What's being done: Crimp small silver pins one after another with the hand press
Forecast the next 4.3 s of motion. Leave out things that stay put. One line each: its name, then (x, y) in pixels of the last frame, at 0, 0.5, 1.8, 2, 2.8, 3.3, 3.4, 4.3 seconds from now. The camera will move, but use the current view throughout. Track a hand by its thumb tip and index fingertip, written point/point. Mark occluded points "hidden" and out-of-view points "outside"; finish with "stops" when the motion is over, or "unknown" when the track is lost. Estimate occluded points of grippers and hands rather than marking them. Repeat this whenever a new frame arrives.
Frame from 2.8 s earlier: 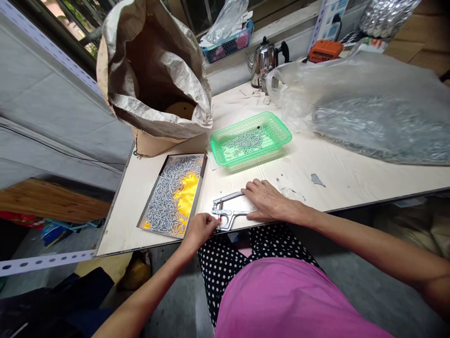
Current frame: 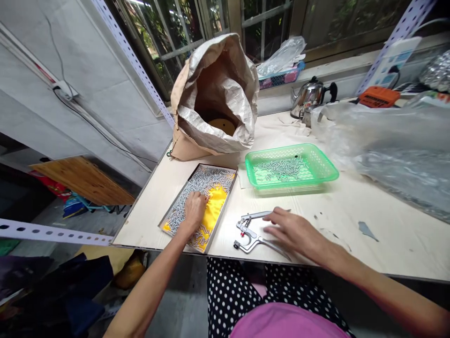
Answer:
silver hand press pliers: (253, 234) (254, 231) (257, 237) (257, 237) (273, 236) (273, 237) (270, 232) (256, 229)
left hand: (206, 199)/(206, 202) (241, 235)/(241, 236) (248, 245)/(240, 251) (246, 244)/(238, 254) (275, 247)/(275, 228) (275, 245)/(275, 231) (275, 247)/(279, 233) (280, 278)/(283, 273)
right hand: (267, 226)/(264, 223) (269, 240)/(271, 244) (270, 245)/(265, 215) (272, 245)/(265, 219) (284, 249)/(284, 235) (281, 246)/(282, 233) (284, 238)/(285, 227) (237, 231)/(241, 232)

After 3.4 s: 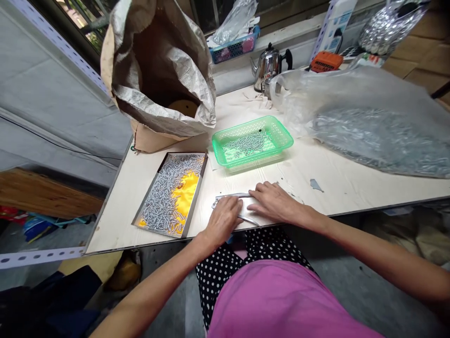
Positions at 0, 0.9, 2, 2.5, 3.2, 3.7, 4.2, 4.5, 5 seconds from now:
silver hand press pliers: (238, 206) (227, 206) (226, 206) (226, 207) (226, 214) (226, 213) (236, 209) (241, 204) (238, 198)
small silver pin: hidden hidden (216, 211) (217, 212) (216, 220) (215, 222) hidden hidden hidden
left hand: (243, 218)/(246, 205) (245, 242)/(248, 237) (216, 209)/(215, 212) (217, 214)/(214, 219) (223, 224)/(213, 229) (223, 220)/(211, 229) (238, 219)/(242, 199) (243, 215)/(242, 196) (243, 204)/(240, 194)
right hand: (250, 208)/(251, 198) (210, 212)/(215, 213) (240, 215)/(241, 215) (241, 214)/(240, 215) (240, 220)/(234, 192) (240, 218)/(235, 198) (244, 220)/(239, 193) (249, 212)/(248, 197) (245, 204)/(247, 193)

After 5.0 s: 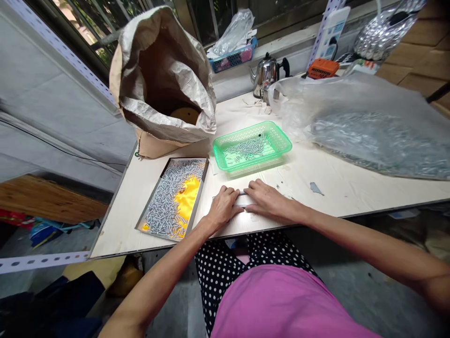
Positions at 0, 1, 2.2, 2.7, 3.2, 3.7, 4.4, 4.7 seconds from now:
silver hand press pliers: (239, 202) (231, 209) (230, 209) stops
left hand: (244, 208)/(241, 198) (259, 235)/(255, 219) (251, 232)/(249, 213) (204, 196)/(207, 195) (181, 192)/(184, 196) (195, 193)/(197, 196) (220, 213)/(215, 216) (222, 215)/(216, 216)
right hand: (246, 208)/(248, 197) (213, 215)/(217, 215) (248, 189)/(247, 194) (244, 198)/(240, 195) (244, 216)/(238, 214) (241, 214)/(241, 213) stops

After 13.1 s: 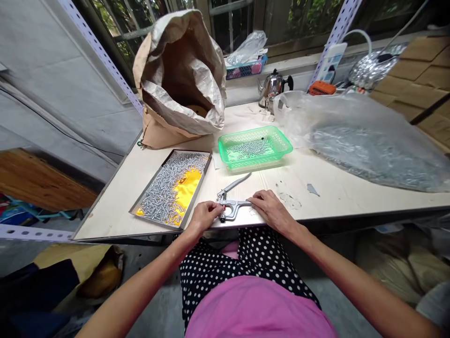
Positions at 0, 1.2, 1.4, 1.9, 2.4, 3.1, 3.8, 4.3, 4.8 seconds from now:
silver hand press pliers: (232, 203) (239, 197) (240, 198) (239, 202) (237, 202) (248, 198) (233, 203) (242, 200) (241, 197)
left hand: (224, 207)/(222, 213) (231, 212)/(223, 222) (233, 213)/(222, 222) (234, 213)/(225, 221) (228, 213)/(223, 221) (249, 205)/(243, 200) (223, 209)/(218, 214) (225, 206)/(221, 213) (189, 164)/(190, 169)
right hand: (253, 204)/(246, 202) (256, 203)/(248, 204) (257, 204)/(249, 204) (246, 211)/(237, 183) (246, 207)/(245, 194) (254, 201)/(255, 201) (253, 210)/(253, 198) (265, 204)/(266, 207) (265, 204)/(264, 208)

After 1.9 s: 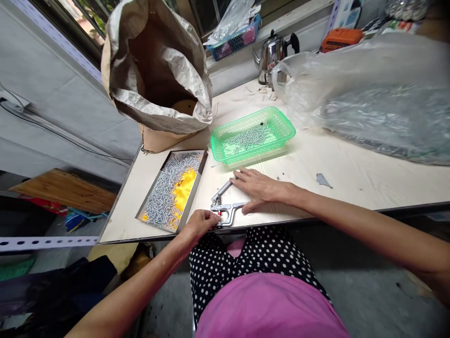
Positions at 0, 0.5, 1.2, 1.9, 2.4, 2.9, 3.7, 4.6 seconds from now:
silver hand press pliers: (229, 207) (229, 206) (244, 202) (230, 204) (237, 201) (237, 197) (237, 197) (234, 201)
left hand: (226, 218)/(219, 225) (222, 217)/(217, 225) (245, 205)/(239, 200) (219, 211)/(213, 217) (218, 209)/(214, 217) (177, 169)/(180, 173) (186, 175)/(189, 177) (228, 208)/(218, 218)
right hand: (242, 212)/(231, 183) (243, 207)/(240, 193) (250, 201)/(252, 200) (249, 210)/(249, 197) (262, 203)/(263, 208) (262, 204)/(262, 208) (251, 203)/(248, 200) (249, 203)/(249, 207)

